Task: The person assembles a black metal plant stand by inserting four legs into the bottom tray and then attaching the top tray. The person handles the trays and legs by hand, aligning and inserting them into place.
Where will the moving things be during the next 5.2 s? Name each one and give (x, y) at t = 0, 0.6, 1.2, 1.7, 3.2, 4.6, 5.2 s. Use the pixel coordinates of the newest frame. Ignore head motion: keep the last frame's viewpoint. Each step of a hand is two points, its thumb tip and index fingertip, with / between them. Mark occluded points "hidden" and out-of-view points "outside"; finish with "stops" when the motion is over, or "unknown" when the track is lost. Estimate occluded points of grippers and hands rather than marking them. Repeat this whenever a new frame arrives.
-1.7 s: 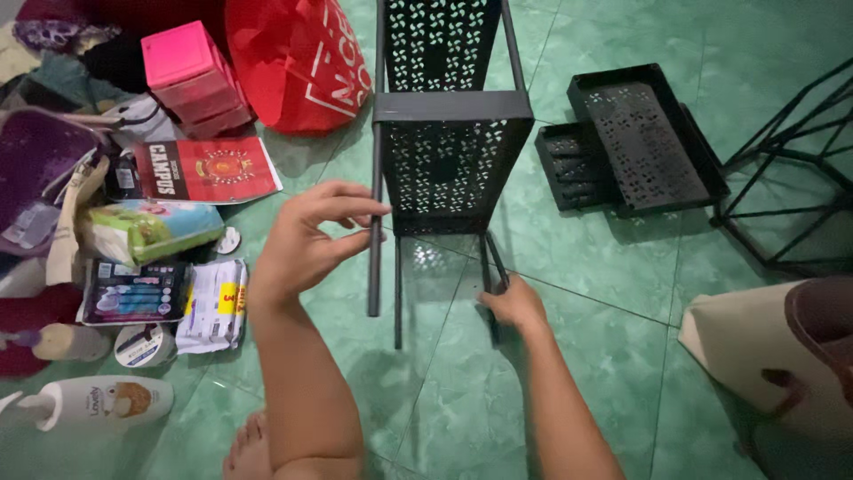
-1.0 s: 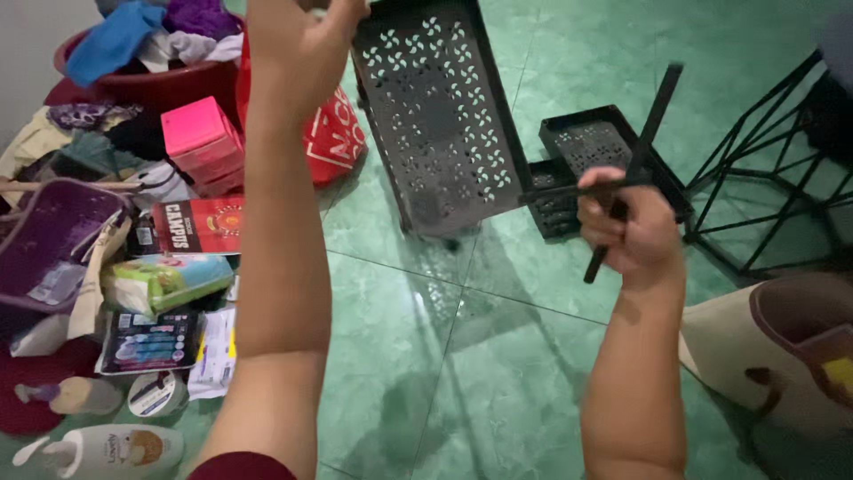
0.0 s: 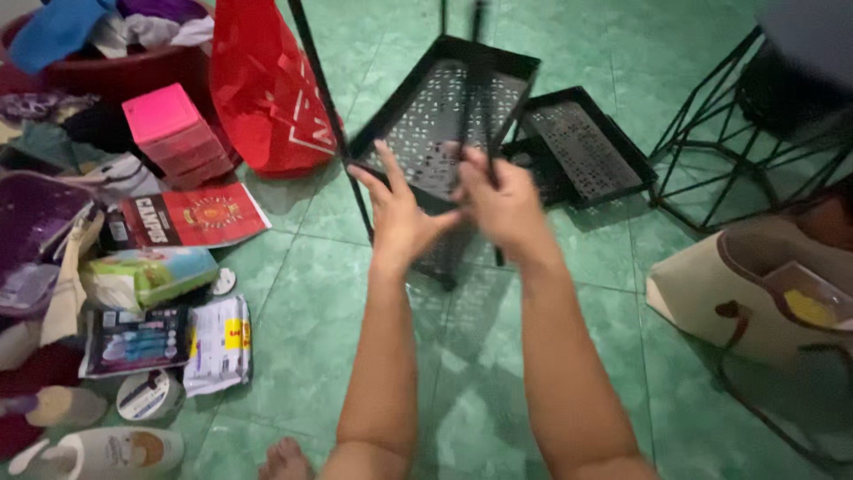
black two-tier perforated stand: (440, 140) (449, 146) (435, 160) (437, 175) (423, 162) (416, 163) (423, 152)
black leg rod: (482, 127) (608, 115) (583, 166) (578, 158) (609, 144) (532, 130) (562, 121)
left hand: (464, 212)/(370, 146) (401, 167)/(341, 137) (428, 192)/(407, 173) (500, 221)/(472, 199) (504, 235)/(492, 221) (509, 238)/(498, 217) (504, 244)/(502, 213)
right hand: (459, 164)/(448, 156) (590, 129)/(584, 123) (566, 188)/(569, 174) (563, 184)/(567, 172) (585, 151)/(547, 163) (506, 168)/(502, 170) (525, 180)/(524, 162)

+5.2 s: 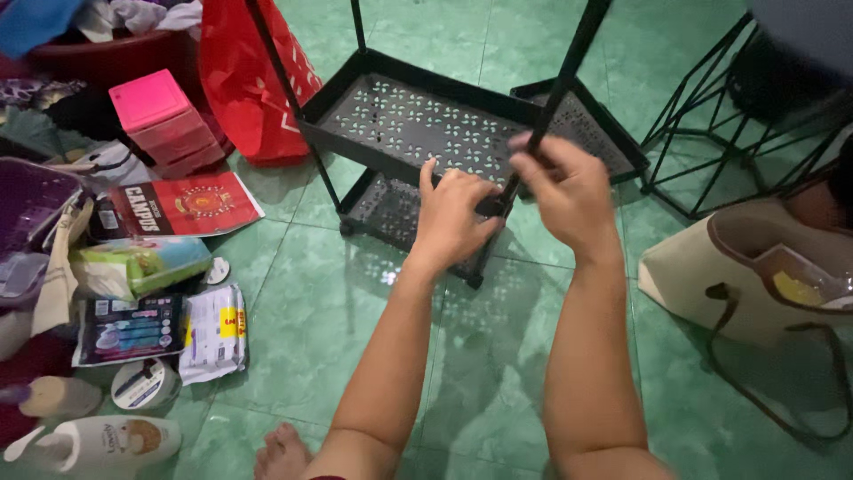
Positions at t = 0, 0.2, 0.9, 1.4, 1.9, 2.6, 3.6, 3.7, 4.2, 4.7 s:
black leg rod: (554, 100) (590, 102) (633, 137) (616, 140) (618, 107) (553, 106) (555, 92) (557, 91) (557, 97) (552, 83)
left hand: (499, 226)/(497, 195) (501, 224)/(491, 197) (512, 218)/(497, 192) (521, 241)/(509, 182) (510, 208)/(513, 182) (518, 198)/(507, 190) (524, 202)/(510, 188) (524, 201)/(509, 188) (514, 199)/(507, 188) (521, 205)/(509, 188)
right hand: (519, 158)/(519, 142) (567, 120)/(570, 94) (692, 125)/(643, 122) (677, 117)/(638, 126) (624, 101)/(602, 114) (533, 109)/(525, 141) (531, 91)/(531, 128) (532, 88)/(530, 128) (539, 108)/(540, 102) (539, 76)/(526, 115)

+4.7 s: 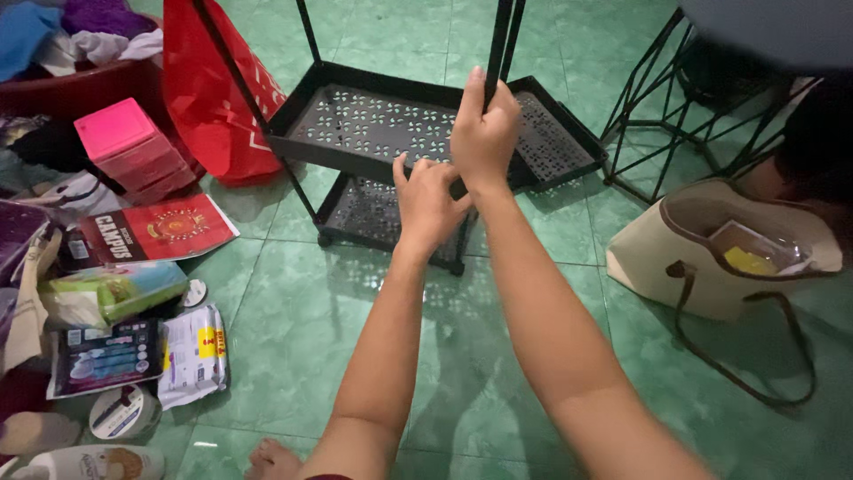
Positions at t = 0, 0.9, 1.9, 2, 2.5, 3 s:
left hand: (478, 195)/(466, 180) (474, 197)/(465, 181) (482, 191)/(468, 177) (479, 190)/(465, 178) (484, 182)/(473, 177) (486, 175)/(469, 179)
right hand: (478, 72)/(472, 109) (476, 87)/(479, 96) (476, 76)/(473, 98) (481, 80)/(478, 90) (480, 57)/(477, 92) (467, 80)/(483, 103)

